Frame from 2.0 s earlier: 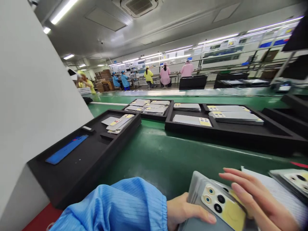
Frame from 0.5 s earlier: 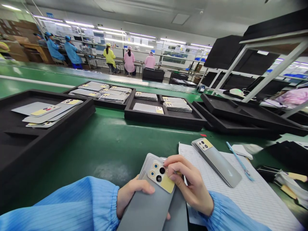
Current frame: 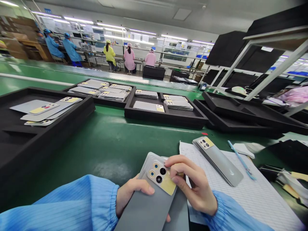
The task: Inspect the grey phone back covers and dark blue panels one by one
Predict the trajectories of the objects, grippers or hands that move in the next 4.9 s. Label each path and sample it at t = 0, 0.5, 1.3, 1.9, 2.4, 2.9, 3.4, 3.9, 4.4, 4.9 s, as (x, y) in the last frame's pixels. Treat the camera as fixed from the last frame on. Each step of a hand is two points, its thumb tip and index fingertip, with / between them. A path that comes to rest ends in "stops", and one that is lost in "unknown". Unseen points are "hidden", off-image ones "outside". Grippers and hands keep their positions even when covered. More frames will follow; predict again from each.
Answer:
stack of grey phone back covers: (147, 198) (147, 199) (146, 197) (143, 187) (146, 192) (143, 192) (147, 190) (147, 191) (149, 193) (145, 192)
grey phone back cover: (148, 205) (148, 205) (151, 205) (147, 194) (151, 198) (159, 199) (186, 169) (181, 201) stops
grey phone back cover: hidden hidden hidden hidden hidden (142, 196) (148, 197) (149, 197) (157, 199) (161, 200)
left hand: (153, 192)/(170, 189) (154, 192)/(168, 182) (159, 193)/(168, 180) (151, 169)/(158, 166) (151, 169)/(161, 171) (154, 172)/(157, 165) (150, 171)/(161, 170) (153, 173)/(161, 168) (150, 167)/(166, 177) (151, 170)/(164, 171)
right hand: (175, 176)/(172, 181) (173, 176)/(170, 180) (177, 156)/(175, 152) (175, 157)/(167, 151) (156, 174)/(152, 163) (160, 170)/(155, 160) (190, 147)/(197, 130) (171, 167)/(163, 161) (163, 171)/(162, 161) (163, 173)/(162, 163)

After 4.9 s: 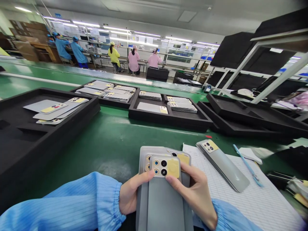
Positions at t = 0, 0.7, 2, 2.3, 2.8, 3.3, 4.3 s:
grey phone back cover: (166, 200) (191, 182) (187, 209) (187, 209) (187, 209) (187, 209) hidden
grey phone back cover: (146, 198) (156, 193) (158, 198) (162, 199) (164, 199) (168, 192) (184, 202)
grey phone back cover: hidden hidden hidden (144, 197) (145, 197) (146, 196) (155, 196)
left hand: (155, 170)/(167, 173) (153, 172)/(168, 174) (151, 170)/(167, 173) (154, 168)/(166, 171) (157, 175)/(164, 168) (154, 176)/(165, 172) (157, 179)/(168, 172)
right hand: (167, 175)/(166, 164) (190, 154)/(189, 145) (164, 172)/(160, 164) (165, 172)/(162, 164) (166, 172)/(162, 165) (172, 166)/(167, 159) (173, 165)/(166, 156)

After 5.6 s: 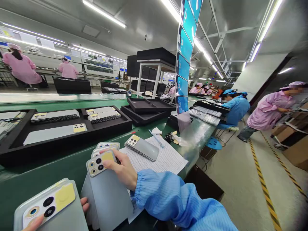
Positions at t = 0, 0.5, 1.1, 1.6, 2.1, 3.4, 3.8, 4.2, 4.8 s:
grey phone back cover: (110, 191) outside stops
right hand: (102, 162)/(97, 152) (88, 184)/(76, 185) (72, 213)/(70, 208) (74, 211)/(73, 207) (76, 211)/(73, 209) (76, 208)/(82, 205) (77, 216)/(80, 197) (81, 213)/(80, 200) (79, 216)/(81, 199)

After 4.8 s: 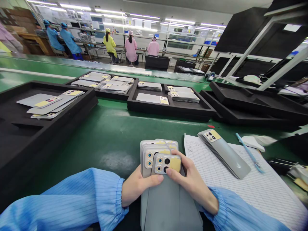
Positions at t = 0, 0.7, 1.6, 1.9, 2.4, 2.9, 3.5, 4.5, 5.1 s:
grey phone back cover: (164, 197) (159, 197) (152, 194) stops
left hand: (164, 176)/(167, 157) (165, 170)/(164, 160) (163, 165)/(155, 151) (163, 163)/(155, 151) (162, 164)/(154, 152) (163, 163)/(155, 151) (162, 164)/(156, 151) (161, 164)/(155, 151) (160, 165)/(155, 150)
right hand: (166, 168)/(166, 156) (165, 167)/(159, 155) (162, 175)/(158, 158) (161, 175)/(157, 158) (162, 174)/(157, 159) (161, 174)/(157, 158) (161, 173)/(159, 156) stops

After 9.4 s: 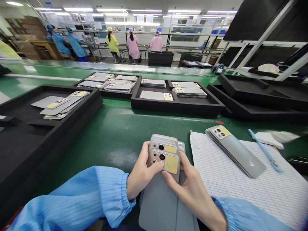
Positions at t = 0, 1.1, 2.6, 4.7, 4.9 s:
stack of grey phone back covers: (158, 181) (158, 175) (157, 172) hidden hidden
grey phone back cover: (160, 193) (160, 191) (158, 189) hidden (168, 178)

